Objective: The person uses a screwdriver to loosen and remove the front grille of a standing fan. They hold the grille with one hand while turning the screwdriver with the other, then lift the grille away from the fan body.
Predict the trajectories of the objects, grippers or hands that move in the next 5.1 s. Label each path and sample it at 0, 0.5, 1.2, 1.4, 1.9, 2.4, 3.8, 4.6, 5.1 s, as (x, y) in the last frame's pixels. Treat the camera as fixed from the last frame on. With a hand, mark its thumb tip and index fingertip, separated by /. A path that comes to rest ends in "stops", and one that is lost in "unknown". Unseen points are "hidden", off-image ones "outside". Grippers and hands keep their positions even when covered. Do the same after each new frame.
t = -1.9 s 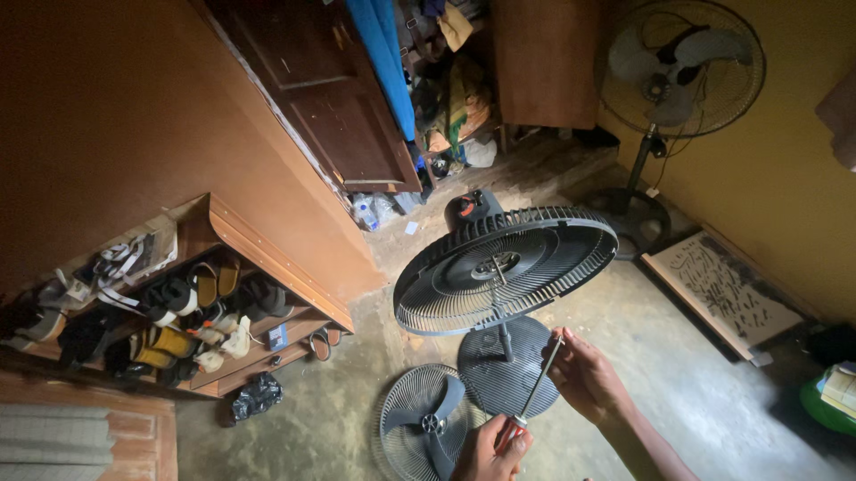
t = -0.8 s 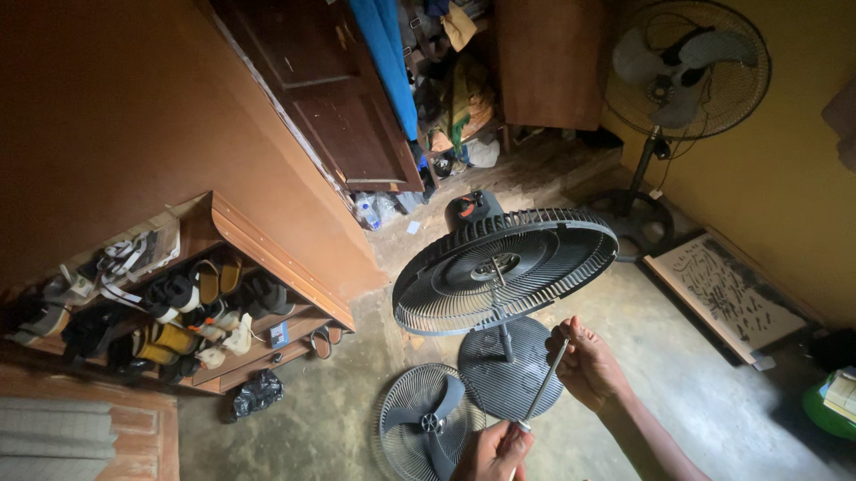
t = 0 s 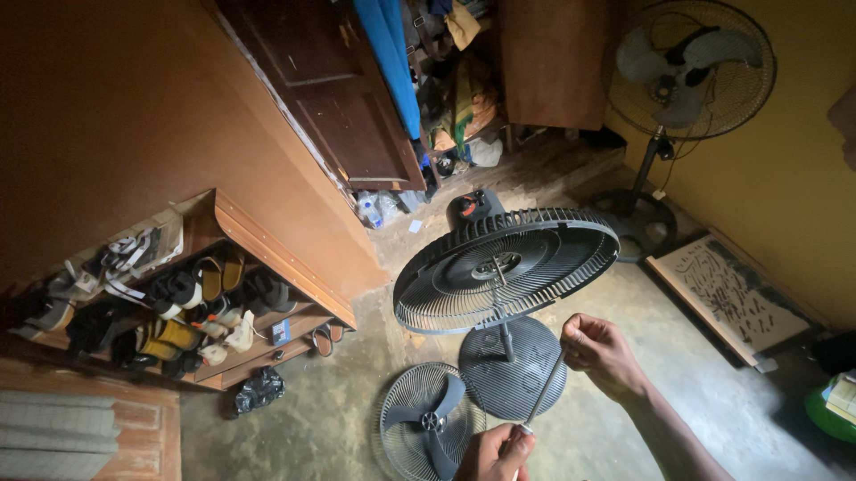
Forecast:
red and white handled screwdriver: (534, 412) (535, 404) (535, 398) (535, 399) (501, 390) (485, 395) (489, 388) stops
black plastic fan grille: (506, 270) (506, 270) (506, 270) (506, 270) (506, 270) (516, 268) (508, 259) (502, 250) (506, 248)
left hand: (530, 439)/(527, 454) (535, 434)/(533, 446) (535, 426)/(521, 422) (539, 426)/(525, 424) (508, 423)/(484, 401) (495, 427)/(493, 418) stops
right hand: (570, 326)/(569, 343) (574, 322)/(563, 340) (577, 327)/(571, 337) (576, 327)/(572, 341) (577, 291)/(565, 311) (598, 247)/(627, 238) (598, 254)/(605, 272) (591, 268)/(592, 291) (591, 274)/(589, 298)

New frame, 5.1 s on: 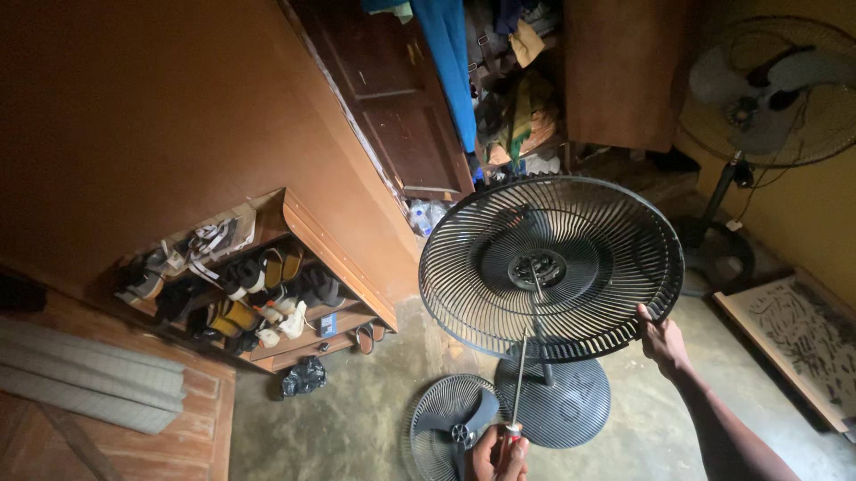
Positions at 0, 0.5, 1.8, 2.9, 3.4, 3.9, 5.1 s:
red and white handled screwdriver: (516, 406) (518, 406) (528, 334) (528, 331) (528, 329) (528, 328) (535, 321)
left hand: (523, 444)/(520, 437) (525, 447)/(521, 437) (533, 348)/(536, 349) (533, 343)/(536, 345) (531, 338)/(538, 343) (531, 337)/(538, 339) (530, 324)/(543, 323)

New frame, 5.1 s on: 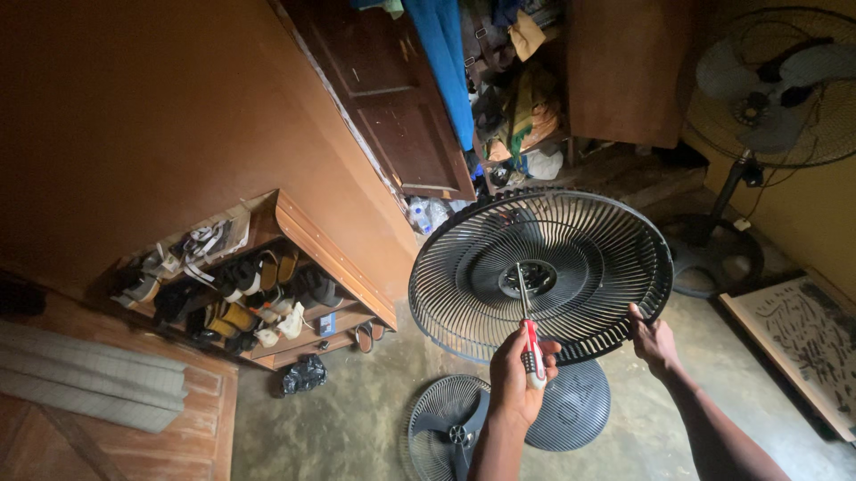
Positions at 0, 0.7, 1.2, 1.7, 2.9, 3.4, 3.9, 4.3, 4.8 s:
red and white handled screwdriver: (528, 325) (527, 323) (528, 325) (524, 324) (517, 310) stops
left hand: (523, 328)/(536, 327) (535, 329)/(535, 330) (517, 328)/(533, 332) (527, 337)/(514, 333) (532, 341)/(523, 316) (528, 330)/(531, 305) (531, 336)/(528, 313) stops

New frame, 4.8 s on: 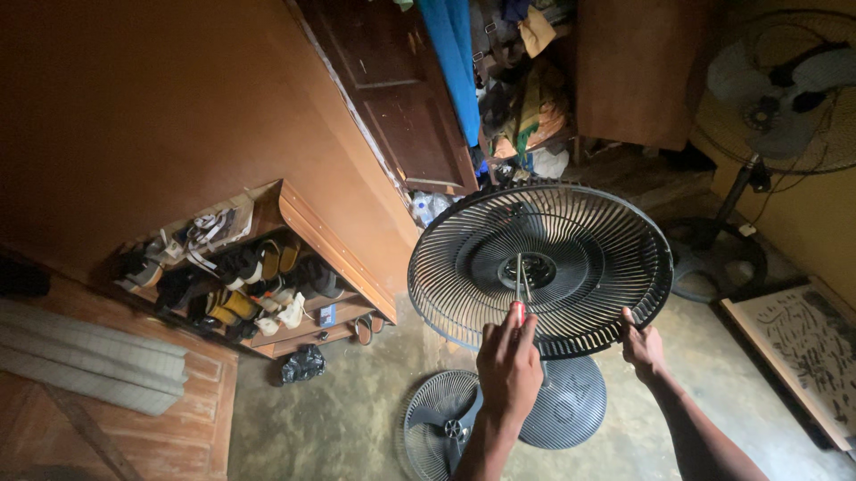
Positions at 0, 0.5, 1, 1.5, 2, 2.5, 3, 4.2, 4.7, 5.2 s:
red and white handled screwdriver: (518, 302) (514, 307) (514, 306) (514, 307) (515, 309) (517, 310) (513, 312) (499, 344) stops
black plastic fan grille: (539, 269) (539, 271) (538, 271) (538, 271) (537, 273) (540, 273) (540, 270) (539, 295) (547, 293) (551, 293)
left hand: (527, 338)/(527, 313) (521, 341)/(514, 313) (523, 337)/(522, 312) (521, 343)/(518, 315) (525, 336)/(520, 314) (522, 346)/(520, 323) (527, 345)/(514, 318) (501, 368)/(487, 350) (499, 378)/(486, 362) (493, 377)/(485, 362)
right hand: (625, 307)/(620, 334) (623, 310)/(620, 336) (621, 310)/(617, 336) (622, 310)/(618, 336) (620, 309)/(618, 336) (621, 308)/(618, 334) (622, 305)/(619, 334) (634, 327)/(632, 340) (648, 328)/(641, 349) (651, 331)/(646, 357)

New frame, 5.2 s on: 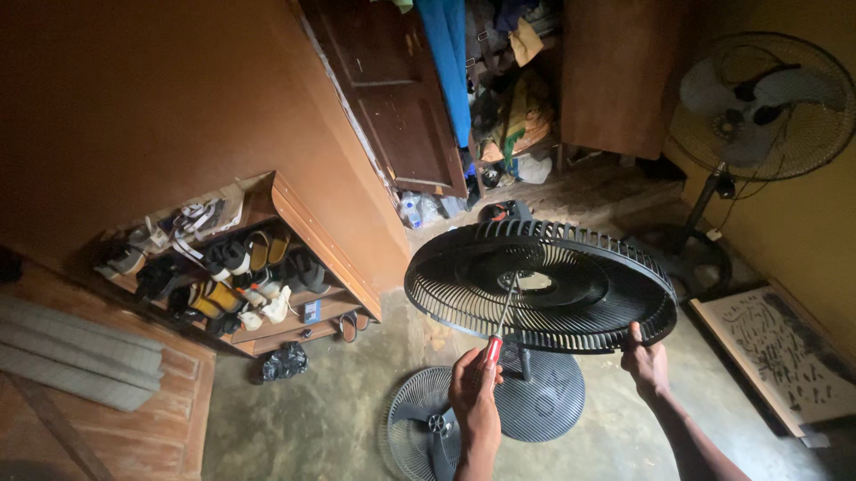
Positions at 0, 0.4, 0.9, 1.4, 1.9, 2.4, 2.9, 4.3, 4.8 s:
red and white handled screwdriver: (496, 338) (493, 338) (489, 342) (456, 362) (378, 346) (378, 327) (397, 321) (383, 302) (389, 309)
black plastic fan grille: (540, 286) (538, 288) (542, 278) (546, 284) (563, 298) (563, 329) (558, 326) (529, 335) (538, 344)
left hand: (489, 363)/(480, 349) (487, 365)/(479, 352) (483, 369)/(474, 357) (443, 394)/(440, 373) (392, 373)/(391, 355) (406, 333)/(397, 329) (432, 333)/(420, 319) (423, 312)/(405, 307) (424, 328)/(410, 318)
right hand: (635, 321)/(630, 345) (632, 323)/(626, 348) (628, 324)/(627, 347) (628, 328)/(628, 348) (631, 344)/(627, 364) (634, 362)/(634, 379) (630, 367)/(636, 388) (606, 266)/(615, 264) (622, 280)/(631, 282)

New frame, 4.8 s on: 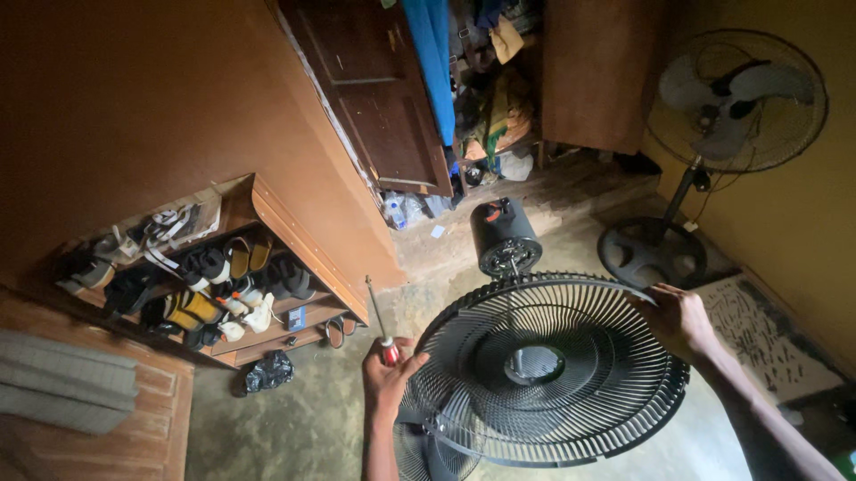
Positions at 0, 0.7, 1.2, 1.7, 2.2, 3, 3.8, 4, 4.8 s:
red and white handled screwdriver: (385, 337) (391, 431) (486, 439) (528, 415) (528, 390) (530, 360) (529, 353) stops
black plastic fan grille: (546, 367) (533, 321) (531, 305) stops
left hand: (425, 357)/(409, 346) (422, 436)/(414, 442) (513, 467)/(508, 462) (540, 444)/(536, 440) (531, 405)/(540, 405) (533, 375)/(540, 369) (531, 371)/(530, 360) (534, 371)/(513, 354) (534, 381)/(515, 364)
right hand: (634, 299)/(643, 301) (628, 262)/(638, 266) (624, 251)/(632, 252) (618, 245)/(622, 243) (618, 244)/(621, 241) (611, 235)/(621, 235) (608, 236)/(627, 241) (609, 237)/(620, 235) (612, 238)/(615, 231)

